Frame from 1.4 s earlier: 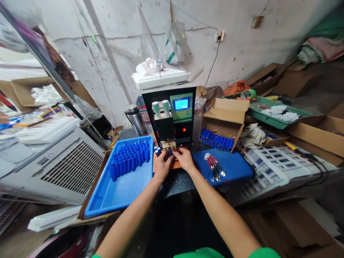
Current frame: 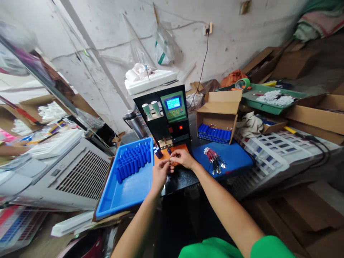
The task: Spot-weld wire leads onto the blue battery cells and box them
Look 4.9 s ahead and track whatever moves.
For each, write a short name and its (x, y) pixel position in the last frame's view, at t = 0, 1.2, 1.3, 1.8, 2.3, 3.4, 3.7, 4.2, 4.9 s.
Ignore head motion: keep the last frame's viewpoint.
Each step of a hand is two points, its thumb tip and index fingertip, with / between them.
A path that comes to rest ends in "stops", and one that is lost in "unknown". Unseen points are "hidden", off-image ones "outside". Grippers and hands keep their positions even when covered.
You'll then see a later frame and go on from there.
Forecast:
blue battery cell: (169, 151) (171, 158) (170, 159) (169, 153) (169, 152) (169, 152) (169, 152) (169, 152) (183, 158)
red and black wire lead: (171, 161) (176, 150) (176, 150) (176, 149) (173, 149) hidden hidden hidden (183, 155)
left hand: (172, 161)/(171, 160) (175, 162)/(174, 154) (174, 159)/(174, 153) (174, 154)/(173, 152) (171, 154)/(171, 153) (171, 154)/(171, 154) (171, 154)/(171, 153) (172, 154)/(172, 153) (178, 159)/(180, 153)
right hand: (171, 158)/(171, 158) (177, 146)/(179, 149) (177, 146)/(179, 149) (177, 145)/(178, 149) (172, 145)/(174, 149) (170, 147)/(171, 149) (169, 147)/(171, 150) (172, 144)/(175, 151) (181, 159)/(181, 159)

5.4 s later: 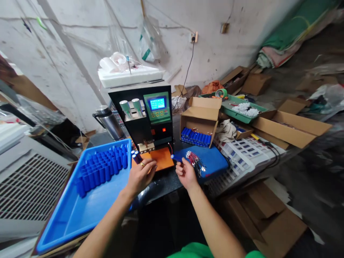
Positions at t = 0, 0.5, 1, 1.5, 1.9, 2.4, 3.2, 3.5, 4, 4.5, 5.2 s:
blue battery cell: (177, 159) (179, 162) (179, 163) (199, 141) (191, 133) (191, 133) hidden hidden hidden hidden hidden
red and black wire lead: (171, 150) (178, 151) (179, 152) (195, 134) (194, 128) (194, 129) hidden hidden hidden hidden hidden
right hand: (182, 158)/(181, 162) (182, 159)/(181, 161) (182, 160)/(180, 162) (198, 138)/(200, 136) (191, 133)/(191, 130) (190, 134)/(190, 131) (189, 137)/(190, 130) (190, 139)/(192, 133) (190, 137)/(191, 133) (189, 135)/(191, 131) (194, 152)/(194, 154)

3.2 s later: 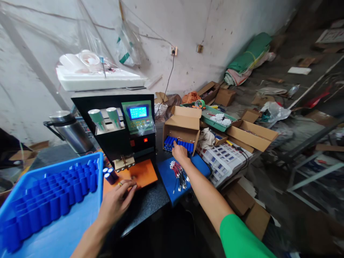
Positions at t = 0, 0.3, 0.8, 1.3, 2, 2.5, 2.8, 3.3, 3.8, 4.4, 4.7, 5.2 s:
red and black wire lead: hidden hidden hidden hidden hidden (183, 151) (174, 156) (143, 191) (142, 192) (138, 193) (137, 194) (146, 189)
left hand: (135, 188)/(137, 185) (135, 189)/(137, 185) (136, 189)/(137, 187) (137, 189)/(139, 187) (138, 188)/(137, 186) (137, 188)/(138, 187) (136, 189)/(136, 183) (142, 198)/(144, 192) (142, 205)/(140, 199) (138, 204)/(139, 204) (133, 203)/(134, 207) (118, 192)/(114, 196)
right hand: (174, 148)/(175, 141) (175, 150)/(177, 144) (174, 148)/(175, 143) (174, 146)/(175, 142) (180, 163)/(179, 166) (184, 148)/(184, 150) (175, 150)/(176, 151) (144, 181)/(144, 182) (143, 185)/(144, 188) (140, 190)/(141, 194) (138, 194)/(137, 196) (139, 196)/(142, 198)

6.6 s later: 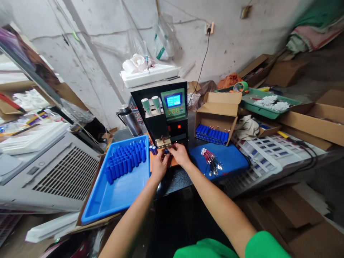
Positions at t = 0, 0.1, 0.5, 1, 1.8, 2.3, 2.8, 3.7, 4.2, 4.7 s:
blue battery cell: (165, 152) (165, 152) (165, 152) (166, 152) (168, 152) (168, 152) (170, 157) (167, 152) stops
red and black wire lead: (170, 148) (170, 148) (171, 149) (171, 152) (173, 153) (171, 158) (176, 152) (173, 149) (171, 149) (170, 148)
left hand: (169, 153)/(170, 150) (169, 153)/(170, 150) (169, 153)/(170, 150) (169, 153)/(170, 151) (168, 162)/(168, 164) (171, 160)/(170, 163) (171, 162)/(172, 152) (170, 153)/(170, 152) stops
right hand: (168, 147)/(168, 149) (168, 147)/(168, 149) (168, 147)/(168, 149) (170, 152)/(172, 155) (173, 149)/(176, 155) (170, 158)/(171, 158) (177, 148)/(178, 151) (174, 146)/(175, 149) unknown

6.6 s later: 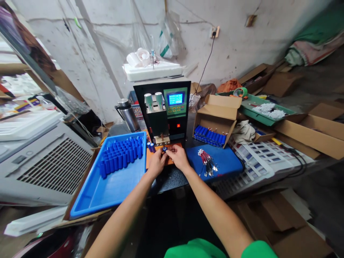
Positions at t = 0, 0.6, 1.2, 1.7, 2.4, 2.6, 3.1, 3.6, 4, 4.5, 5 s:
blue battery cell: (164, 150) (165, 152) (164, 150) (164, 150) (164, 150) (164, 151) (167, 151) (208, 132) (206, 130) hidden hidden
red and black wire lead: (169, 148) (171, 152) (170, 152) (169, 152) (170, 152) (171, 153) (192, 139) (210, 127) (210, 126) hidden hidden
right hand: (167, 150)/(168, 150) (168, 154)/(168, 154) (167, 154)/(167, 153) (167, 154)/(167, 153) (167, 154)/(167, 153) (170, 154)/(170, 153) (168, 152)/(167, 151) (206, 130)/(206, 127) (204, 132)/(204, 130) (206, 145)/(204, 147) (202, 141)/(201, 143)

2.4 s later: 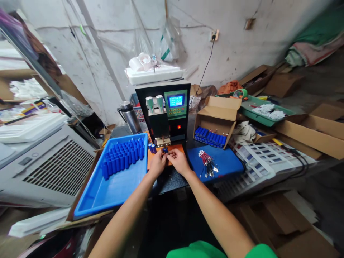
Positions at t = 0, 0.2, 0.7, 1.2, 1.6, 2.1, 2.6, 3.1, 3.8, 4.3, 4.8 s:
blue battery cell: (165, 151) (165, 152) (168, 152) (208, 133) (207, 131) hidden hidden hidden hidden hidden hidden
red and black wire lead: (171, 153) (172, 154) (193, 140) (211, 128) (210, 127) hidden hidden hidden hidden hidden hidden
red and black wire lead: hidden hidden hidden hidden hidden hidden (202, 145) (192, 143) (171, 154) (175, 153) (174, 154)
left hand: (167, 153)/(168, 152) (168, 153)/(168, 153) (169, 155)/(170, 149) (171, 154)/(171, 152) (171, 155)/(172, 153) (172, 154)/(172, 153) (171, 155)/(172, 153) (173, 156)/(173, 153) (168, 154)/(169, 156) (153, 152)/(151, 152) (152, 150)/(152, 147)
right hand: (168, 155)/(168, 154) (171, 155)/(171, 154) (169, 153)/(168, 152) (207, 131)/(207, 128) (205, 133)/(205, 131) (207, 146)/(205, 148) (203, 142)/(202, 144) (192, 135)/(193, 138) (171, 147)/(172, 149) (172, 151)/(173, 153) (172, 150)/(173, 152)

